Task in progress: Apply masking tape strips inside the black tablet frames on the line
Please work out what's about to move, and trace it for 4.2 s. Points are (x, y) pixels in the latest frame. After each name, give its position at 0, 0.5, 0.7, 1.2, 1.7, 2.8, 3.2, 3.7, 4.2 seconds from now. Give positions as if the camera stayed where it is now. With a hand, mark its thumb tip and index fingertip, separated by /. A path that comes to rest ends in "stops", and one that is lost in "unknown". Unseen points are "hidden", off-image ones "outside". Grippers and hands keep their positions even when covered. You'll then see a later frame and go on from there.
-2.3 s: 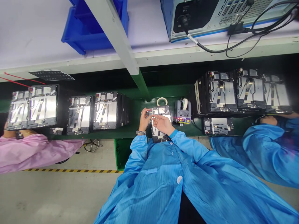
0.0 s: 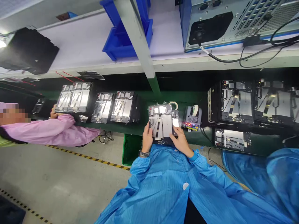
black tablet frame with silver plate: (161, 123) (143, 116) (136, 113) (120, 105) stops
black tablet frame with silver plate: (175, 119) (175, 119) (175, 119) (175, 119) (175, 119) (169, 127) stops
masking tape strip: hidden hidden hidden (190, 130) (191, 131) (185, 133) (184, 109) hidden hidden
masking tape strip: hidden hidden hidden hidden hidden (193, 132) (190, 105) (178, 100) (174, 100)
right hand: (170, 133)/(170, 125) (154, 130)/(152, 126) (175, 129)/(173, 127) (200, 126)/(199, 127) (190, 131)/(190, 132) (186, 135)/(194, 133) (182, 114)/(188, 105) (177, 115)/(178, 101) (175, 115)/(175, 101)

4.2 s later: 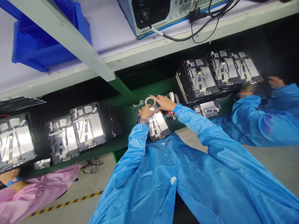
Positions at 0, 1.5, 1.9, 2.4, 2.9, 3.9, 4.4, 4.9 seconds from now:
masking tape strip: (149, 95) hidden (155, 95) (156, 97) (158, 98) (146, 108) (134, 108) (143, 113)
left hand: (157, 111)/(152, 107) (156, 111)/(152, 107) (158, 111)/(152, 106) (156, 111)/(152, 107) (156, 111)/(152, 107) (143, 120)/(140, 115) (143, 119)/(140, 114) (143, 117)/(139, 113)
right hand: (157, 110)/(151, 96) (158, 110)/(150, 99) (157, 112)/(154, 97) (159, 107)/(156, 100) (158, 111)/(158, 99) (150, 118)/(147, 108) (146, 115)/(136, 111) (146, 118)/(143, 112)

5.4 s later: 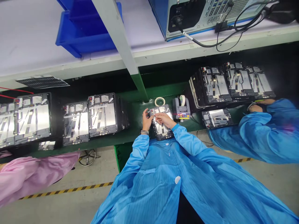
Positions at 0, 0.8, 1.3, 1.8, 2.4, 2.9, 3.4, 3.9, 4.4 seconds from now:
black tablet frame with silver plate: (162, 122) (161, 123) (162, 122) (162, 122) (162, 122) (163, 122) (164, 122) (169, 120) (176, 120)
left hand: (153, 115)/(148, 109) (153, 115)/(153, 112) (153, 116)/(153, 112) (153, 115)/(154, 113) (153, 115)/(154, 113) (153, 116)/(153, 112) (153, 115)/(153, 113) (158, 126)/(151, 117) (163, 125)/(157, 119)
right hand: (155, 116)/(155, 116) (157, 116)/(154, 115) (157, 115)/(154, 114) (156, 114)/(155, 114) (158, 118)/(154, 116) (158, 115)/(154, 115) (159, 117)/(156, 116) (171, 126)/(170, 121) (173, 128)/(172, 122)

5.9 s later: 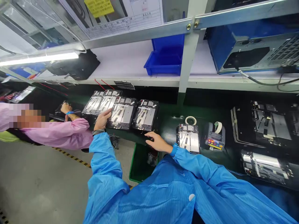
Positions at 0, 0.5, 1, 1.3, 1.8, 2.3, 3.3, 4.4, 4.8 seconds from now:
black tablet frame with silver plate: (122, 113) (125, 112) (129, 112) stops
masking tape strip: hidden hidden hidden (214, 148) (219, 152) (215, 155) hidden hidden hidden
masking tape strip: hidden hidden hidden hidden hidden (225, 158) (196, 114) stops
right hand: (146, 141)/(142, 135) (171, 135)/(169, 131) (230, 162)/(230, 163) (219, 152)/(220, 153) (215, 151)/(217, 154) (217, 156)/(221, 158) (199, 126)/(199, 115) (197, 130)/(194, 121) (198, 130)/(197, 117)

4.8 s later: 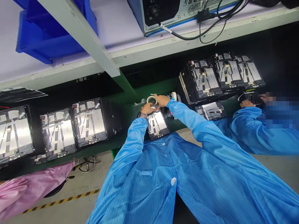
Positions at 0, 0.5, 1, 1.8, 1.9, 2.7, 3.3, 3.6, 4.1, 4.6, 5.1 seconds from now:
masking tape strip: (152, 95) (157, 95) (154, 106) (138, 108) (138, 108) (144, 117) (144, 116) (144, 116) (144, 115) hidden hidden
left hand: (157, 110)/(154, 105) (158, 112)/(154, 106) (138, 122)/(138, 118) (144, 116)/(141, 114) (144, 116)/(141, 114) (144, 117)/(140, 111) (144, 116)/(144, 113) (145, 116)/(144, 114) (145, 116)/(144, 114) (145, 116)/(144, 114) (145, 113)/(144, 113)
right hand: (159, 110)/(154, 96) (159, 108)/(159, 97) (154, 115)/(155, 106) (147, 114)/(140, 109) (147, 114)/(140, 108) (146, 117)/(145, 116) (148, 114)/(146, 114) (149, 114)/(147, 114) (149, 117)/(146, 116) (150, 119)/(145, 117) (156, 118)/(152, 116)

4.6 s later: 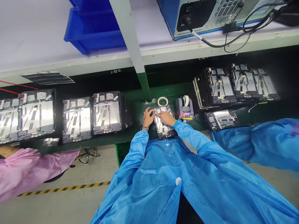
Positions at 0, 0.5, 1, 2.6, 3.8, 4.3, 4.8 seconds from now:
black tablet frame with silver plate: (165, 122) (165, 122) (164, 121) (74, 117) stops
left hand: (156, 114)/(156, 113) (156, 112)/(156, 111) (156, 113)/(154, 107) (50, 132)/(35, 130) (133, 131)/(129, 129) (151, 123)/(151, 121) (171, 112)/(165, 106)
right hand: (161, 118)/(156, 116) (167, 117)/(163, 115) (173, 121)/(172, 117) (133, 126)/(132, 123) (187, 122)/(187, 123) (185, 122)/(187, 123) (185, 124)/(189, 122)

